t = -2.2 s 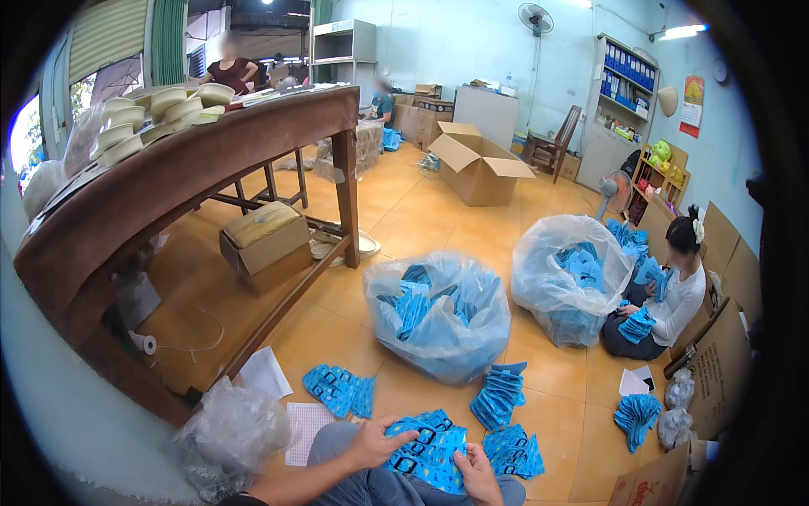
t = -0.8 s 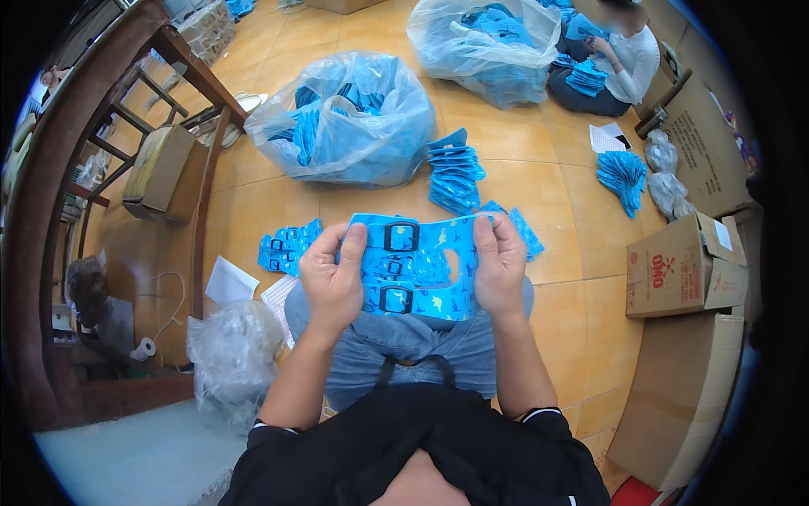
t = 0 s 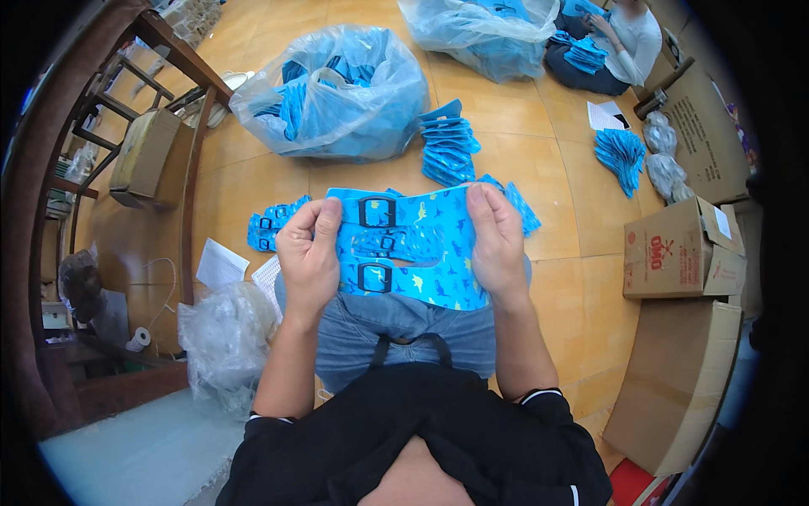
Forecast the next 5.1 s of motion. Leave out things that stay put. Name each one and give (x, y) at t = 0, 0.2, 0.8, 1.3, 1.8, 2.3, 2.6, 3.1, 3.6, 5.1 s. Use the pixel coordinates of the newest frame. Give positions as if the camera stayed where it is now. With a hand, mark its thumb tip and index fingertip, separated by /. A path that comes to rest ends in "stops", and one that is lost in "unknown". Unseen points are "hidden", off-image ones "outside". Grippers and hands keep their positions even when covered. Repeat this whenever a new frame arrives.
blue dinosaur-print sandal upper with buckles: (404, 248) (408, 249) (408, 252) (419, 200) (426, 182) (435, 175) (430, 173) (422, 168) (412, 167) (372, 169)
small white and red sticker: hidden hidden hidden (284, 166) (314, 211) (360, 217) (359, 216) hidden hidden (327, 207)
left hand: (331, 202)/(348, 211) (331, 202)/(348, 212) (328, 204)/(346, 208) (293, 197)/(272, 169) (320, 222)/(302, 202) (361, 234)/(347, 208) (355, 227)/(350, 210) (345, 219)/(344, 208) (355, 220)/(352, 207) (320, 317)/(309, 309)
right hand: (474, 188)/(452, 204) (476, 189)/(454, 206) (474, 198)/(455, 197) (469, 212)/(464, 175) (477, 204)/(477, 169) (478, 206)/(484, 171) (452, 222)/(460, 188) (427, 227)/(422, 204) (409, 230)/(406, 205) (375, 205)/(382, 177)

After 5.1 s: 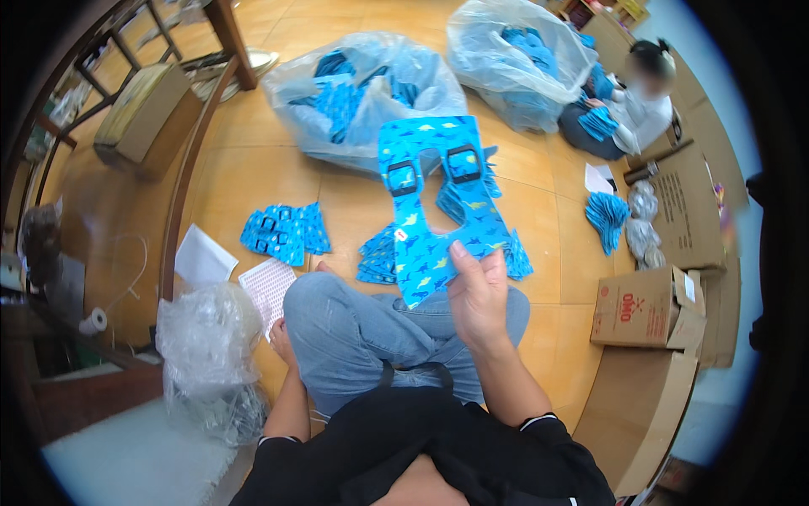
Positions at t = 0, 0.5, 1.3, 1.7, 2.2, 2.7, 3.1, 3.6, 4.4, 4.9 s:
blue dinosaur-print sandal upper with buckles: (440, 202) (455, 216) (460, 216) (442, 218) (425, 225) (426, 229) (356, 209) (294, 230) stops
blue dinosaur-print sandal upper with buckles: hidden hidden hidden hidden hidden hidden hidden (413, 259) (436, 238) (489, 238)
small white and red sticker: (401, 234) (429, 255) hidden hidden hidden (400, 282) (340, 254) hidden hidden hidden
small white and red sticker: hidden hidden (440, 272) (439, 274) (438, 275) (437, 276) (371, 245) hidden hidden hidden
left hand: (303, 331)/(292, 320) (285, 323)/(285, 321) (436, 280)/(434, 267) (447, 282)/(446, 275) (434, 286)/(415, 260) (430, 290)/(403, 245) (358, 256)/(329, 224) (290, 263)/(286, 257) (383, 225)/(370, 200) (419, 224)/(421, 218)
right hand: (460, 246)/(464, 218) (496, 253)/(489, 225) (491, 269)/(492, 238) (476, 280)/(482, 248) (464, 286)/(470, 252) (465, 279)/(470, 245) (460, 264)/(456, 237) (424, 273)/(441, 258) (488, 244)/(485, 226) (548, 252)/(543, 228)

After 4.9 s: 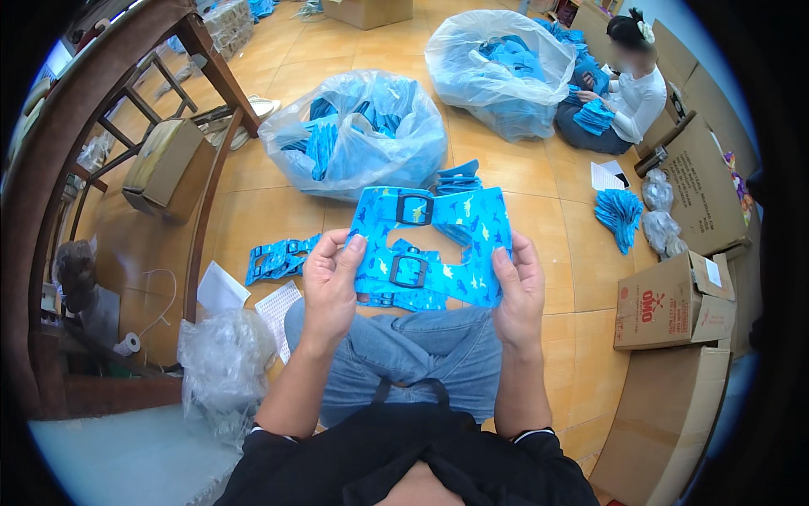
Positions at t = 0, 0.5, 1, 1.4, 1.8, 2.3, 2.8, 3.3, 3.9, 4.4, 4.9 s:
blue dinosaur-print sandal upper with buckles: (430, 245) (429, 286) (428, 301) (423, 289) (421, 290) (422, 289) (417, 288) (432, 280) (406, 272) (400, 270) (417, 289)
left hand: (357, 240)/(365, 236) (392, 274)/(393, 263) (396, 264)/(399, 260) (376, 255)/(376, 252) (372, 252)/(386, 258) (353, 241)/(366, 271) (352, 235)/(371, 253) (368, 252)/(379, 265) (383, 267)/(390, 273) (367, 264)/(378, 267) (396, 293)/(390, 288)
right hand: (498, 252)/(494, 229) (477, 268)/(464, 261) (503, 253)/(486, 241) (529, 246)/(469, 237) (470, 271)/(458, 257) (479, 267)/(471, 257) (480, 271)/(474, 257) (497, 265)/(491, 255) (419, 290)/(432, 268) (444, 286)/(433, 270) (467, 264)/(467, 265)

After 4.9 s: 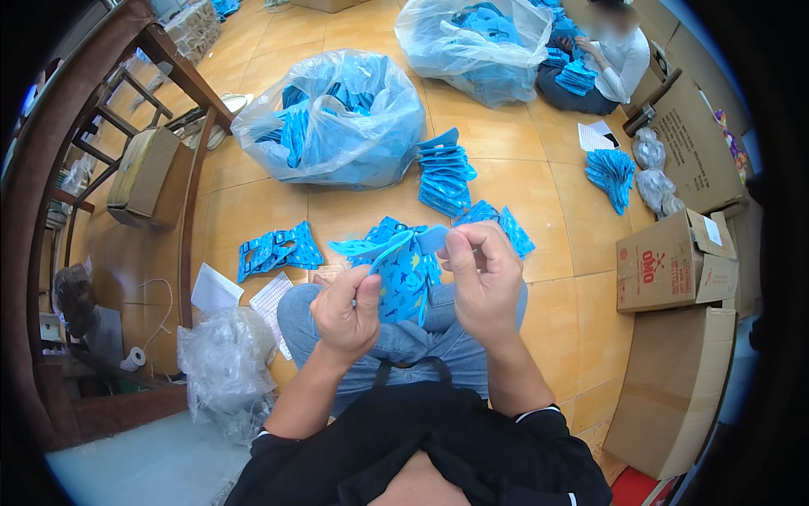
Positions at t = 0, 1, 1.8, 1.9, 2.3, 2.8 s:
blue dinosaur-print sandal upper with buckles: (398, 268) (412, 258) (415, 222) (420, 222) (424, 208) (432, 191)
left hand: (377, 275)/(370, 270) (348, 265)/(355, 252) (338, 236)/(340, 226) (338, 223)/(337, 209) (336, 207)/(330, 190) (331, 205)/(319, 181)
right hand: (448, 237)/(449, 238) (482, 255)/(481, 245) (506, 232)/(512, 228) (515, 219)/(526, 211) (523, 203)/(537, 195) (524, 203)/(536, 174)

